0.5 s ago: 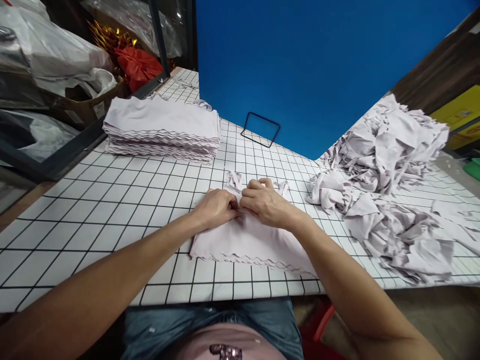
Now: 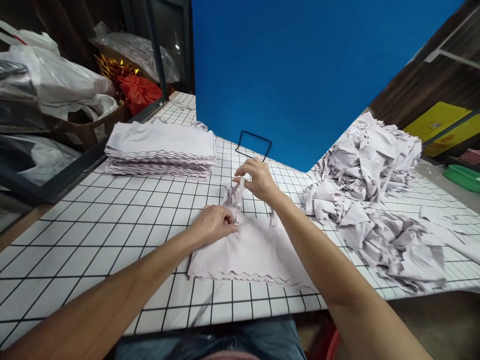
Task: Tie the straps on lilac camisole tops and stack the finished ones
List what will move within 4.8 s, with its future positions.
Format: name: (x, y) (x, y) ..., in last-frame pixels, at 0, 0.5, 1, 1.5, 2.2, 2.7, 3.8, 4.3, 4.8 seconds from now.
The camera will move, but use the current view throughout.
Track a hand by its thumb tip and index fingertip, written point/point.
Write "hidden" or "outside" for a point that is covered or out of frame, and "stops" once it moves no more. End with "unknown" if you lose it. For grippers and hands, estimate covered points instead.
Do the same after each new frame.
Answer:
lilac camisole top: (251, 250) (249, 250) (262, 265) stops
lilac camisole top: (323, 201) (323, 201) (323, 201) (323, 201) (371, 174) (317, 168) (238, 242) (244, 246) (254, 248)
left hand: (238, 227)/(230, 231) (244, 231)/(247, 208) (244, 233)/(246, 215) (234, 221)/(237, 204) (298, 242)/(291, 192) (256, 192)/(256, 187) (200, 281)/(199, 287) (226, 259)/(233, 250) (239, 230)/(250, 229)
right hand: (234, 177)/(237, 179) (242, 187)/(236, 183) (274, 250)/(271, 234) (279, 245)/(275, 229) outside/(452, 143) outside (278, 254)/(277, 259) (268, 270)/(275, 253) (289, 317)/(282, 314)

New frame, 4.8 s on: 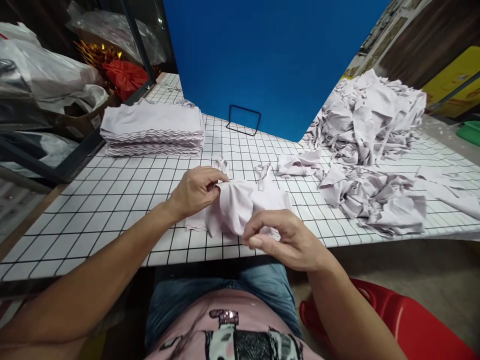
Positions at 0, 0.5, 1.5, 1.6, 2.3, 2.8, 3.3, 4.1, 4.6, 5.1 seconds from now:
lilac camisole top: (240, 207) (225, 193) (253, 196) (251, 194) (231, 209) (230, 211) (239, 218) (241, 212) (184, 78) (234, 68)
left hand: (220, 187)/(230, 187) (209, 161)/(216, 152) (249, 166)/(248, 156) (261, 165)/(261, 166) (203, 175)/(195, 175) (203, 183)/(193, 181) (272, 203)/(261, 200) (280, 183)/(270, 188) unknown
right hand: (248, 234)/(245, 235) (244, 198)/(246, 203) (267, 160)/(264, 171) (257, 159)/(255, 171) (276, 175)/(275, 174) (270, 195)/(276, 194) (274, 195)/(274, 189) (269, 191)/(256, 159) (293, 168)/(279, 166) (358, 12)/(338, 49)

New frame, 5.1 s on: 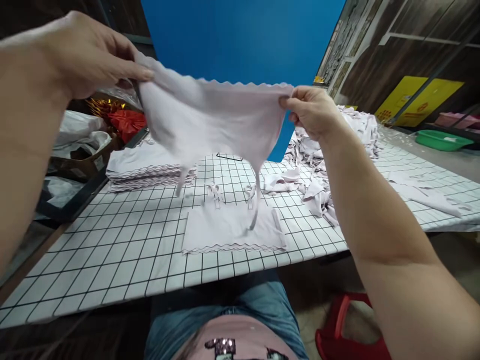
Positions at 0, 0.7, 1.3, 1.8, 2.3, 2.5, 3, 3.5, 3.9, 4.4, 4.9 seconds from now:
lilac camisole top: (216, 120) (232, 212) (232, 225) stops
left hand: (101, 25)/(144, 63) (190, 224)/(192, 224) (182, 244)/(192, 242) (196, 245)/(207, 232) (260, 212)/(261, 206) (262, 211)/(262, 202) stops
right hand: (288, 88)/(284, 106) (280, 221)/(275, 220) (287, 239)/(279, 236) (271, 238)/(263, 222) (258, 190)/(261, 192) (255, 192)/(258, 193) (253, 189)/(257, 191) (255, 188)/(258, 189) (261, 182)/(260, 183) (276, 234)/(265, 225) (258, 223)/(265, 223)

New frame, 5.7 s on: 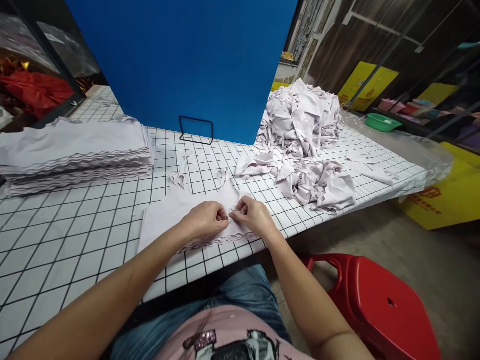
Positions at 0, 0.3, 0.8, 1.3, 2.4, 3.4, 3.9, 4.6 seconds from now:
left hand: (227, 221)/(225, 223) (227, 218)/(225, 223) (222, 196)/(219, 202) (226, 204)/(221, 203) (223, 202)/(222, 207) (223, 202)/(222, 207) (224, 203)/(224, 207) (228, 204)/(224, 198)
right hand: (232, 215)/(240, 212) (233, 210)/(236, 207) (224, 194)/(225, 197) (227, 190)/(228, 193) (225, 198)/(226, 200) (226, 198)/(227, 200) (229, 198)/(232, 203) (237, 169)/(235, 172)

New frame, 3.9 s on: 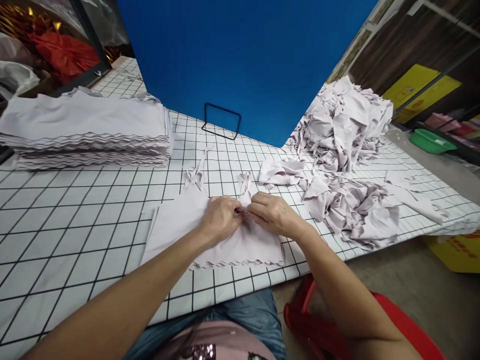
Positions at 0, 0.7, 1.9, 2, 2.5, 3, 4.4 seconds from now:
lilac camisole top: (216, 233) (214, 233) (214, 236) (214, 237) (210, 247) (213, 239) (211, 234)
left hand: (243, 215)/(243, 219) (248, 216)/(244, 208) (221, 210)/(226, 196) (211, 210)/(216, 196) (208, 214)/(217, 200) (206, 212)/(217, 191) (146, 187)/(147, 191)
right hand: (252, 212)/(253, 217) (266, 178)/(263, 180) (182, 165)/(199, 170) (182, 163)/(193, 168) (210, 239)/(193, 240) (194, 215)/(210, 212) (189, 203)/(192, 204)

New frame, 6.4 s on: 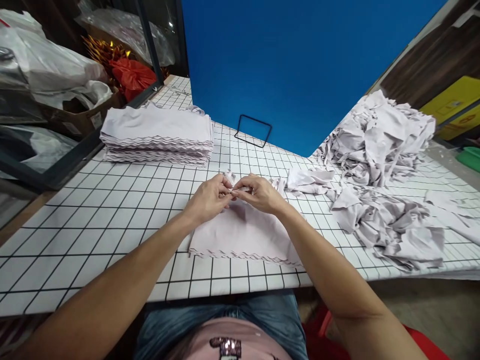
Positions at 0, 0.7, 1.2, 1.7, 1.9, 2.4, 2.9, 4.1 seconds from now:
lilac camisole top: (244, 229) (246, 233) (245, 233) (245, 233) (245, 234) (247, 235) (251, 233) (256, 229)
left hand: (238, 195)/(231, 190) (239, 209)/(235, 211) (239, 208)/(232, 214) (240, 208)/(234, 213) (240, 209)/(235, 212) (237, 209)/(238, 211) (241, 211)/(234, 213) (210, 228)/(201, 224)
right hand: (235, 193)/(235, 196) (239, 201)/(237, 203) (239, 204)/(236, 206) (240, 204)/(239, 208) (241, 206)/(240, 209) (245, 203)/(249, 210) (224, 168)/(230, 162) (297, 240)/(304, 244)

